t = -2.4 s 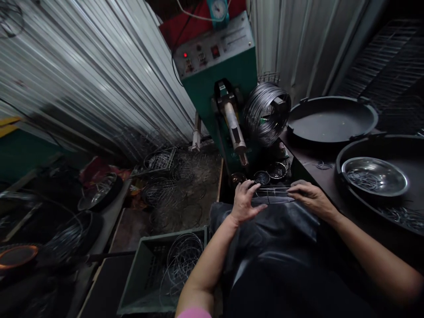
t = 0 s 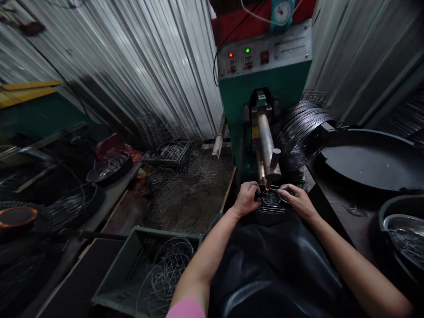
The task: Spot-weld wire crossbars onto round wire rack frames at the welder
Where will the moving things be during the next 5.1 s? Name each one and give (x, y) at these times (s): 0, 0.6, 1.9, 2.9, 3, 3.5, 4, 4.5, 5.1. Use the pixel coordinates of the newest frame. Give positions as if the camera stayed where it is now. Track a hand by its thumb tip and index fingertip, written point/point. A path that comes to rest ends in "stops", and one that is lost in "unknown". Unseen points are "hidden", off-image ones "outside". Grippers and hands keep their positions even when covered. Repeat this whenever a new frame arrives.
left hand: (258, 200)/(260, 194) (260, 201)/(258, 193) (283, 223)/(276, 216) (282, 216)/(270, 210) (283, 216)/(271, 209) (282, 214)/(272, 207) (276, 208)/(267, 205) (268, 199)/(260, 198) (252, 195)/(250, 197)
right hand: (278, 190)/(279, 193) (293, 197)/(292, 196) (284, 210)/(284, 210) (291, 217)/(289, 213) (292, 216)/(289, 214) (292, 213)/(289, 210) (290, 208)/(286, 206) (288, 202)/(285, 198) (281, 196)/(281, 200)

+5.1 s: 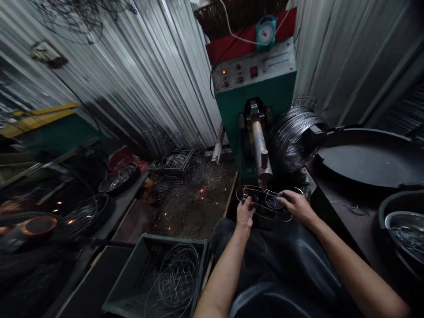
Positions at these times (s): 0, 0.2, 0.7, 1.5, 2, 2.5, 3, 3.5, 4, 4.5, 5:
round wire rack: (264, 202) (265, 201) (267, 199) (268, 203) (265, 203) (265, 201) (264, 204) (263, 200) (264, 202) (272, 205) (271, 211)
left hand: (250, 197)/(249, 200) (248, 195)/(249, 199) (273, 215)/(259, 206) (270, 205)/(261, 203) (268, 202)/(259, 202) (268, 202)/(259, 202) (251, 199)/(250, 201) (246, 194)/(249, 196) (282, 220)/(268, 206) (271, 208)/(264, 204) (262, 204)/(255, 204)
right hand: (276, 197)/(277, 201) (273, 191)/(274, 195) (293, 209)/(292, 208) (283, 202)/(284, 208) (287, 206)/(285, 205) (287, 205)/(285, 205) (282, 204)/(279, 204) (272, 194)/(270, 195) (290, 209)/(289, 206) (288, 205)/(281, 204) (281, 203)/(273, 200)

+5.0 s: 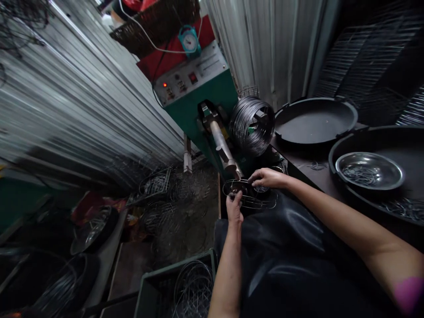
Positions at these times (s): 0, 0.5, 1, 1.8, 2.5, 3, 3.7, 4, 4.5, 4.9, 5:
round wire rack: (250, 194) (249, 194) (248, 194) (246, 188) stops
left hand: (240, 191)/(236, 194) (239, 192)/(234, 197) (237, 192)/(233, 197) (244, 192)/(235, 193) (248, 191)/(238, 193) (246, 188)/(238, 191) (229, 190)/(230, 193) (226, 189)/(230, 191) (251, 188)/(243, 187) (239, 190)/(236, 193) (236, 189)/(234, 192)
right hand: (254, 184)/(248, 184) (267, 190)/(264, 189) (264, 189)/(262, 188) (266, 191)/(266, 191) (261, 186)/(258, 185) (259, 182)/(257, 182) (250, 180)/(250, 181) (247, 180)/(246, 179) (265, 185)/(264, 184) (256, 183)/(254, 184) (251, 181)/(250, 182)

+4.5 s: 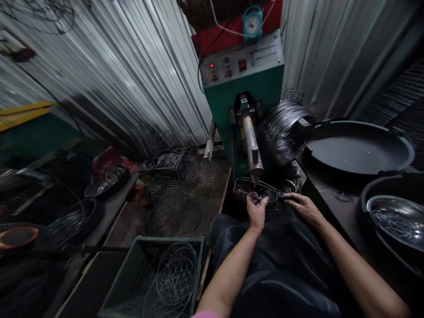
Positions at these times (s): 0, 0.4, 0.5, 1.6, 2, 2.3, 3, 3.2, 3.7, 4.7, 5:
left hand: (266, 196)/(257, 193) (254, 195)/(249, 196) (250, 193)/(246, 195) (247, 186)/(244, 186) (245, 183)/(245, 184) (221, 211)/(226, 209) (222, 213)/(224, 212) stops
right hand: (283, 199)/(281, 197) (275, 194)/(271, 194) (270, 190)/(267, 190) (264, 193)/(262, 193) (269, 205)/(266, 198) (381, 259)/(375, 250) outside outside (410, 269)/(413, 262) (417, 267)/(423, 271) (420, 263)/(423, 269)

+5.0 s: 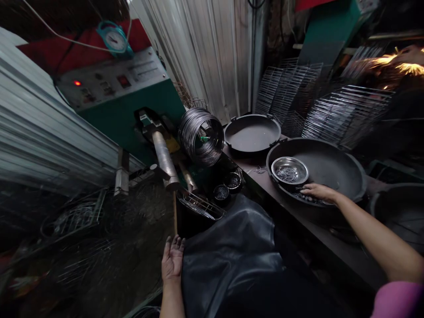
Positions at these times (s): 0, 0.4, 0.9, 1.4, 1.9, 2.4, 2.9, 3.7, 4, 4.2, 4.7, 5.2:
round wire rack: (201, 204) (201, 204) (201, 204) (201, 204) (201, 204) (201, 204) (201, 204) (201, 204) (200, 202) (201, 203) (192, 214) (192, 233)
bunch of short wire pieces: hidden (298, 193) (305, 185) (251, 218) (244, 221) (244, 233) (248, 224) (247, 217) (250, 219) (250, 220) (250, 222) (250, 216)
left hand: (169, 244)/(169, 238) (168, 244)/(169, 239) (168, 243)/(169, 238) (166, 246)/(167, 242) (173, 243)/(171, 239) (221, 230)/(228, 223) (223, 232)/(223, 222) (206, 222)/(222, 213) (207, 217)/(219, 211) (209, 216)/(217, 212) (200, 236)/(203, 238) (181, 259)/(171, 258)
right hand: (300, 191)/(302, 194) (299, 196)/(298, 196) (302, 186)/(301, 186) (249, 223)/(250, 221) (242, 226)/(246, 223) (245, 242)/(249, 239) (246, 231)/(249, 231) (245, 220)/(249, 221) (247, 222)/(251, 222) (246, 222)/(251, 221) (246, 223)/(250, 225) (247, 220)/(251, 218)

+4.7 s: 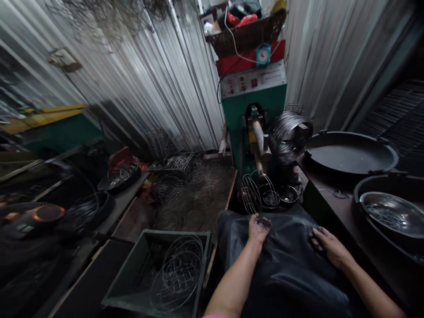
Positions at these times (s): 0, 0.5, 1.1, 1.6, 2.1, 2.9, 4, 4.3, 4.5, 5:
round wire rack: (258, 194) (257, 206) (258, 203) (252, 192) (257, 192) (258, 194) (258, 197) (257, 195) (257, 192) (265, 185)
bunch of short wire pieces: (314, 231) (316, 227) (314, 235) (314, 235) (314, 234) (313, 227) (312, 231) (313, 233) (313, 227) (304, 212)
left hand: (257, 214)/(259, 217) (244, 218)/(234, 214) (240, 215)/(229, 203) (239, 202)/(227, 191) (245, 204)/(236, 195) (238, 201)/(233, 197) (238, 201)/(232, 200) (239, 200)/(233, 199) (240, 198)/(234, 195) (247, 181)/(240, 184)
right hand: (310, 229)/(312, 234) (312, 227)/(315, 229) (311, 234)/(313, 238) (312, 235)/(314, 238) (312, 232)/(311, 237) (308, 224)/(310, 227) (310, 235)/(306, 233) (311, 232)/(310, 235) (310, 225)/(310, 230) (302, 212)/(300, 216)

